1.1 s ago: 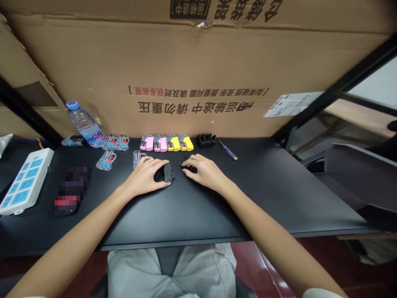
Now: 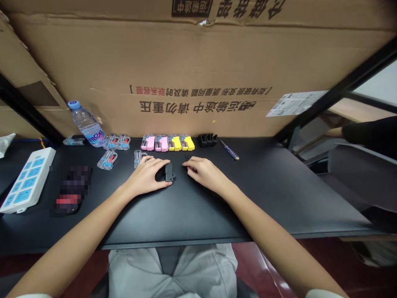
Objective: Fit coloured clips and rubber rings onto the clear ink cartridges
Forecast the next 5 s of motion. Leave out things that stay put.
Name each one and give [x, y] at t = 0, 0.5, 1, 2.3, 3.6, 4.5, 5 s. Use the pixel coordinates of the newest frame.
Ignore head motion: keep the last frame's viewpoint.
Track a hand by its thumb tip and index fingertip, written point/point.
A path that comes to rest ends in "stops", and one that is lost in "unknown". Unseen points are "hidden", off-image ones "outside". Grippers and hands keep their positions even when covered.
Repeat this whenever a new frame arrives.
black plastic clip: [169, 172] [168, 173] [170, 173] [185, 166] [180, 165] stops
clear ink cartridge: [139, 158] [139, 158] [139, 158] [141, 160] [161, 162] [167, 164] [167, 164]
small black rubber ring: [184, 166] [171, 175] hidden hidden hidden hidden hidden
left hand: [171, 183]/[172, 163] [170, 182]/[172, 163] [171, 182]/[175, 163] [146, 159]/[141, 148] [168, 174]/[164, 149] [169, 173]/[171, 158] [169, 173]/[172, 158]
right hand: [187, 168]/[180, 168] [171, 177]/[171, 174] [171, 177]/[175, 168] [179, 160]/[181, 162] [173, 172]/[175, 160] [171, 172]/[174, 162] [169, 174]/[173, 164]

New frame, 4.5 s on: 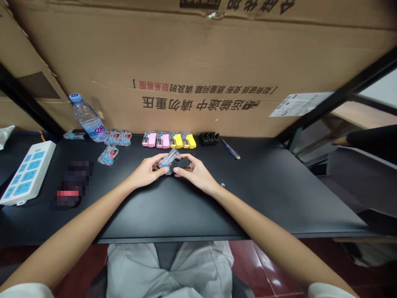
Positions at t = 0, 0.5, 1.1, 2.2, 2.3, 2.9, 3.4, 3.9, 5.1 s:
black plastic clip: [181, 164] [180, 165] [180, 160] [181, 154] [181, 154] [175, 160] [169, 158] [187, 140] [187, 137]
clear ink cartridge: [169, 161] [169, 161] [170, 161] [171, 151] [171, 151] [168, 156] [162, 152] [180, 139] [181, 136]
left hand: [171, 170]/[173, 156] [171, 171]/[174, 155] [170, 167]/[171, 148] [169, 162]/[165, 166] [167, 160]/[164, 165] [173, 169]/[165, 173] [165, 152]/[160, 166] [171, 172]/[171, 170] [128, 150]/[123, 154]
right hand: [173, 169]/[176, 159] [171, 171]/[175, 161] [175, 168]/[177, 150] [185, 154]/[183, 160] [186, 153]/[185, 160] [176, 162]/[180, 171] [176, 168]/[171, 156] [190, 146]/[188, 143] [195, 149]/[193, 143]

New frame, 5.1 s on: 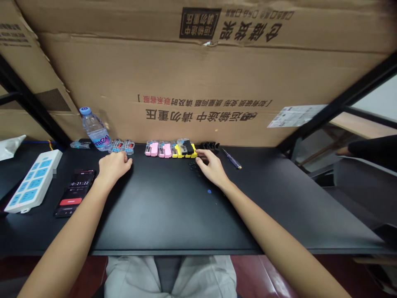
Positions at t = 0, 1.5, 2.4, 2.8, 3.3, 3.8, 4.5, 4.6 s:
black plastic clip: [204, 146] [211, 149] [179, 178] [178, 182] [176, 183] stops
clear ink cartridge: [115, 161] [155, 165] stops
small black rubber ring: hidden hidden hidden [195, 165] [183, 175] [183, 175] [180, 172] [180, 173]
left hand: [131, 159]/[126, 163] [161, 172]/[159, 176] [172, 195]/[175, 169] [170, 193]/[176, 171] [171, 199]/[177, 172] [172, 195]/[176, 173] [174, 195]/[176, 173] [176, 196]/[177, 174]
right hand: [196, 158]/[194, 152] [205, 159]/[204, 156] [177, 179]/[175, 168] [197, 164]/[193, 166] [185, 176]/[181, 175] [186, 177]/[180, 178] [181, 173]/[180, 170] [180, 174]/[178, 171]

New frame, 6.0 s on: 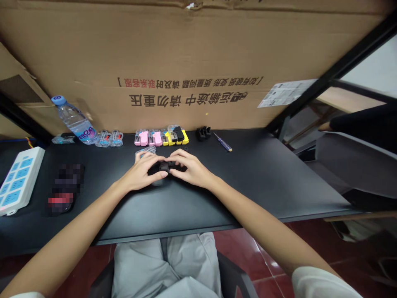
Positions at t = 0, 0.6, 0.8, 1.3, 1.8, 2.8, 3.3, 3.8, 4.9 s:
black plastic clip: [165, 167] [164, 166] [163, 166] [163, 166] [162, 166] [163, 167] [174, 158] [179, 155] [173, 161]
clear ink cartridge: [146, 152] [146, 152] [146, 152] [146, 152] [146, 152] [146, 152] [147, 151] [148, 154] [158, 153]
left hand: [167, 174]/[167, 160] [165, 178]/[165, 155] [165, 178]/[164, 157] [164, 177]/[165, 157] [164, 177]/[165, 156] [166, 179]/[166, 155] [152, 155]/[154, 145] [151, 160]/[146, 152] [163, 161]/[161, 159]
right hand: [170, 170]/[164, 163] [175, 157]/[172, 152] [180, 158]/[178, 152] [173, 167]/[166, 163] [169, 167]/[168, 166] [166, 168]/[167, 159] [173, 159]/[169, 149] [176, 157]/[179, 150] [170, 164]/[167, 155]

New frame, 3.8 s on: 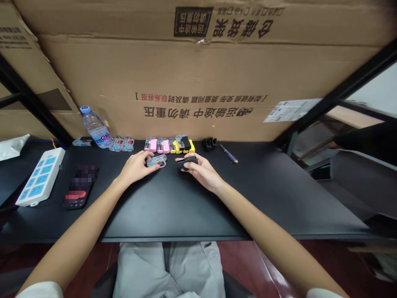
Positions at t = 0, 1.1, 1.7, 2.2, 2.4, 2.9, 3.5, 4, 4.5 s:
black plastic clip: [186, 163] [180, 168] [179, 168] [181, 169] [181, 169] [180, 171] [180, 171] [181, 170] [183, 165]
clear ink cartridge: [156, 161] [166, 160] [168, 164] [168, 163] [169, 164] [169, 165] [170, 165] [169, 164] [176, 167]
left hand: [159, 166]/[154, 158] [171, 168]/[168, 166] [173, 171]/[170, 173] [172, 170]/[168, 172] [172, 170]/[169, 173] [173, 172]/[170, 173] [172, 173]/[169, 174] [171, 172]/[171, 162] [167, 168]/[172, 153]
right hand: [183, 165]/[186, 159] [177, 171]/[174, 162] [179, 161]/[177, 171] [176, 166]/[174, 163] [176, 167]/[175, 163] [174, 168]/[174, 164] [174, 169]/[173, 165] [174, 168]/[173, 165] [180, 160]/[175, 158]

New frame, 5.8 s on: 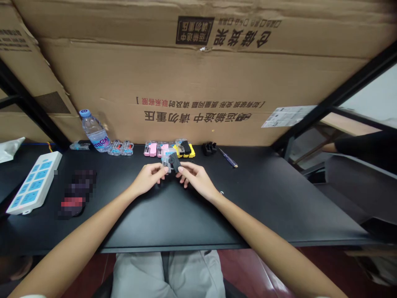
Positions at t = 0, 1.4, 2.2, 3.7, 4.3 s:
black plastic clip: [174, 162] [172, 148] stops
clear ink cartridge: [167, 158] [167, 147] stops
clear ink cartridge: [128, 148] [128, 148] [129, 150] [150, 174] [151, 170]
black plastic clip: [207, 148] [207, 148] [207, 148] [202, 151] [191, 164]
left hand: [170, 168]/[165, 177] [165, 169]/[167, 171] [136, 159]/[133, 148] [154, 169]/[151, 171] [165, 172]/[162, 164]
right hand: [177, 168]/[176, 170] [180, 159]/[175, 153] [185, 161]/[182, 161] [201, 159]/[201, 155] [192, 162]/[196, 162]

